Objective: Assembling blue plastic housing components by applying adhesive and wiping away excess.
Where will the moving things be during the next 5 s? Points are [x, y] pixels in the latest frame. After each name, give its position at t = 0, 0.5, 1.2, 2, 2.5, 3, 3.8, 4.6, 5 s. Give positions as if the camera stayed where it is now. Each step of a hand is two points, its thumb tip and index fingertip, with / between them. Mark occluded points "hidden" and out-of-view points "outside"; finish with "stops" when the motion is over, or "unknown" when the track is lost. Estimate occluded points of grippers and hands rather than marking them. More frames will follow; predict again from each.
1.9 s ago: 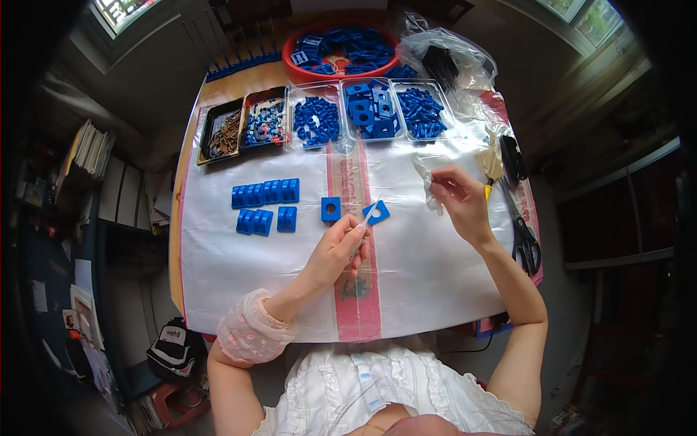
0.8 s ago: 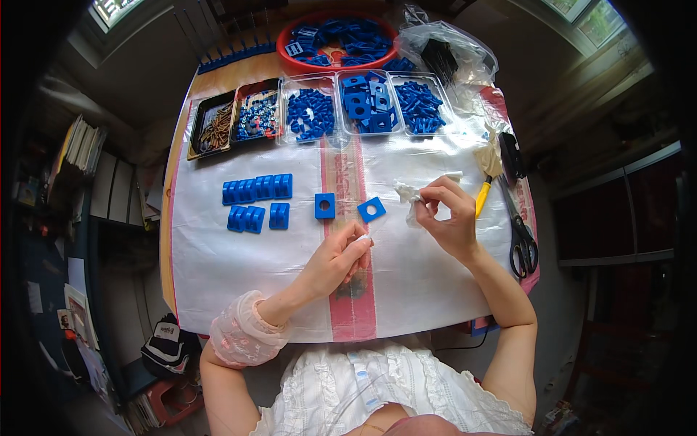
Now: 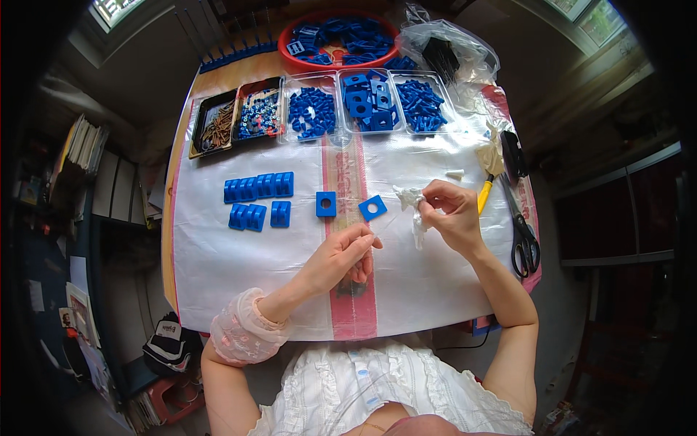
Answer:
crumpled white tissue: [415, 208] [410, 211] [420, 202] [432, 202] [405, 213] [412, 216] [398, 214] [408, 221] [420, 216]
right hand: [420, 203]/[419, 202] [417, 211]/[417, 206] [428, 200]/[428, 192] [435, 204]/[438, 195] [413, 218]/[412, 205] [421, 216]/[421, 208] [409, 218]/[404, 202] [418, 220]/[416, 215] [426, 209]/[425, 212]

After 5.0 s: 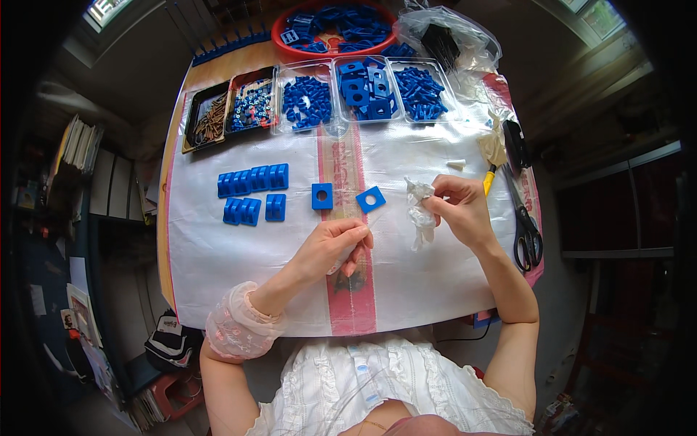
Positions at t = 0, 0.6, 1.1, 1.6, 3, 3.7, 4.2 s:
crumpled white tissue: [420, 208] [411, 200] [403, 210] [406, 215] [406, 206] [402, 198] [417, 188]
right hand: [426, 201]/[426, 203] [419, 203]/[414, 193] [413, 211]/[411, 203] [416, 214]/[416, 209] [419, 199]/[416, 187] [410, 210]/[421, 193] [420, 209]/[435, 190]

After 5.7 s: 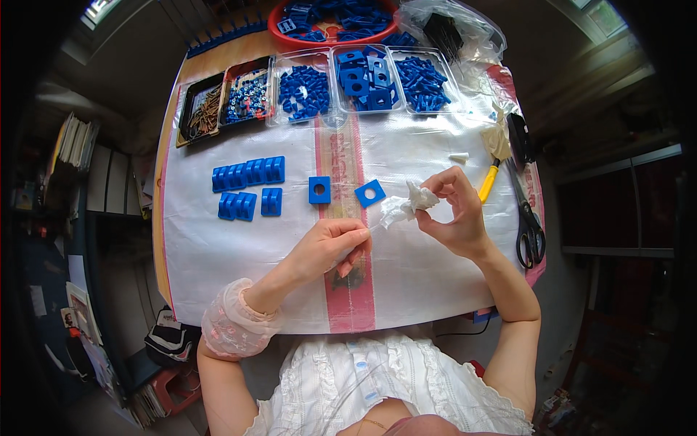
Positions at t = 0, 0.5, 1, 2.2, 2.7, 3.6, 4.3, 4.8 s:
right hand: [417, 212]/[428, 189] [417, 215]/[428, 196] [420, 213]/[425, 196] [437, 194]/[444, 182] [425, 192]/[426, 189] [416, 209]/[410, 199] [415, 214]/[408, 202] [425, 211]/[416, 200]

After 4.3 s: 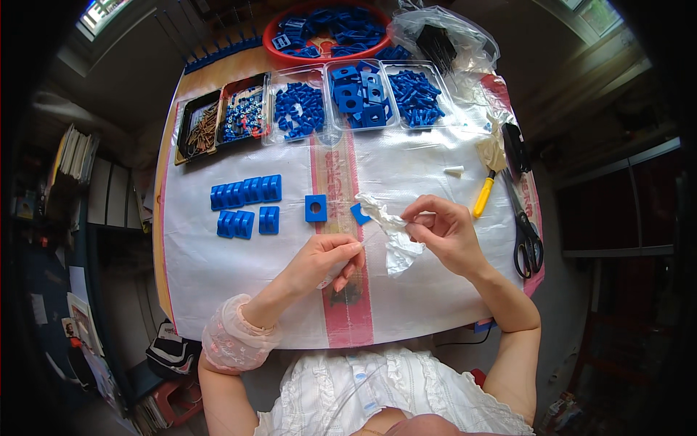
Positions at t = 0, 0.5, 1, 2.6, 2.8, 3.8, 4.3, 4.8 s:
crumpled white tissue: [395, 232] [403, 234] [433, 234] [429, 240] stops
right hand: [410, 230]/[404, 219] [421, 226]/[411, 217] [429, 218]/[430, 214] [419, 232]/[415, 228] [420, 227]/[417, 224] [420, 237]/[421, 236] [418, 234]/[421, 231] [416, 222]/[419, 221]

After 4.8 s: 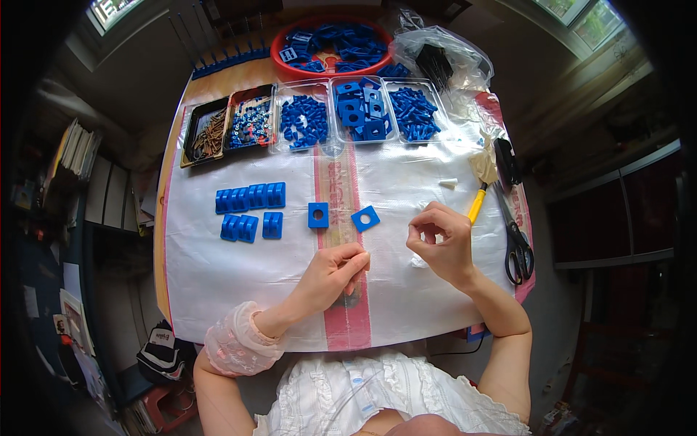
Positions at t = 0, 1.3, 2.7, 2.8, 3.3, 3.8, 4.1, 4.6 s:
white needle-tip glue bottle: [340, 281] [336, 266] [336, 267] [332, 264] [335, 256] [364, 255] [371, 257] [431, 205]
crumpled white tissue: [426, 242] [427, 242] [426, 235] [426, 235] [447, 203] [464, 211] [464, 211] hidden
left hand: [367, 255]/[365, 273] [353, 243]/[356, 258] [353, 242]/[356, 257] [347, 237]/[353, 251] [343, 232]/[354, 237] [363, 245]/[371, 235] [371, 250]/[378, 239] [363, 232]/[364, 210]
right hand: [412, 230]/[416, 229] [433, 219]/[433, 215] [422, 234]/[425, 216] [427, 241]/[430, 219] [462, 215]/[456, 207] [381, 265]/[379, 239] [378, 267]/[374, 247] [422, 216]/[425, 202]

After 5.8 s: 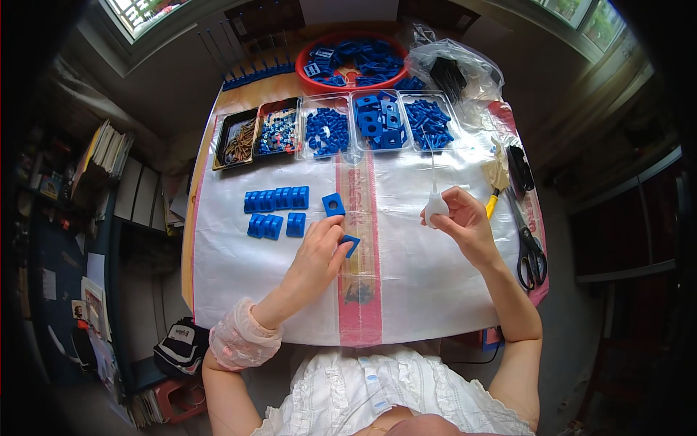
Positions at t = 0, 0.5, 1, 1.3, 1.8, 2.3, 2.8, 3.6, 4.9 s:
white needle-tip glue bottle: [436, 209] [440, 207] [462, 186] [452, 194] [446, 196] [445, 198] [450, 197] [461, 197] [466, 201]
flat blue square plate with hole: [348, 245] [366, 229] [376, 225] [370, 214] [376, 216] [374, 211] [377, 214] [379, 214] [382, 217]
left hand: [349, 246]/[342, 241] [365, 226]/[360, 230] [376, 217]/[372, 221] [366, 207]/[377, 214] [360, 207]/[381, 216] [363, 206]/[379, 213] [362, 208]/[382, 208] [368, 212]/[384, 212] [369, 209]/[388, 216]
right hand: [431, 218]/[434, 207] [438, 211]/[437, 202] [472, 179]/[460, 177] [461, 187]/[451, 183] [454, 191]/[448, 188] [451, 193]/[446, 190] [454, 190]/[448, 188] [464, 192]/[461, 193] [463, 196]/[467, 197]

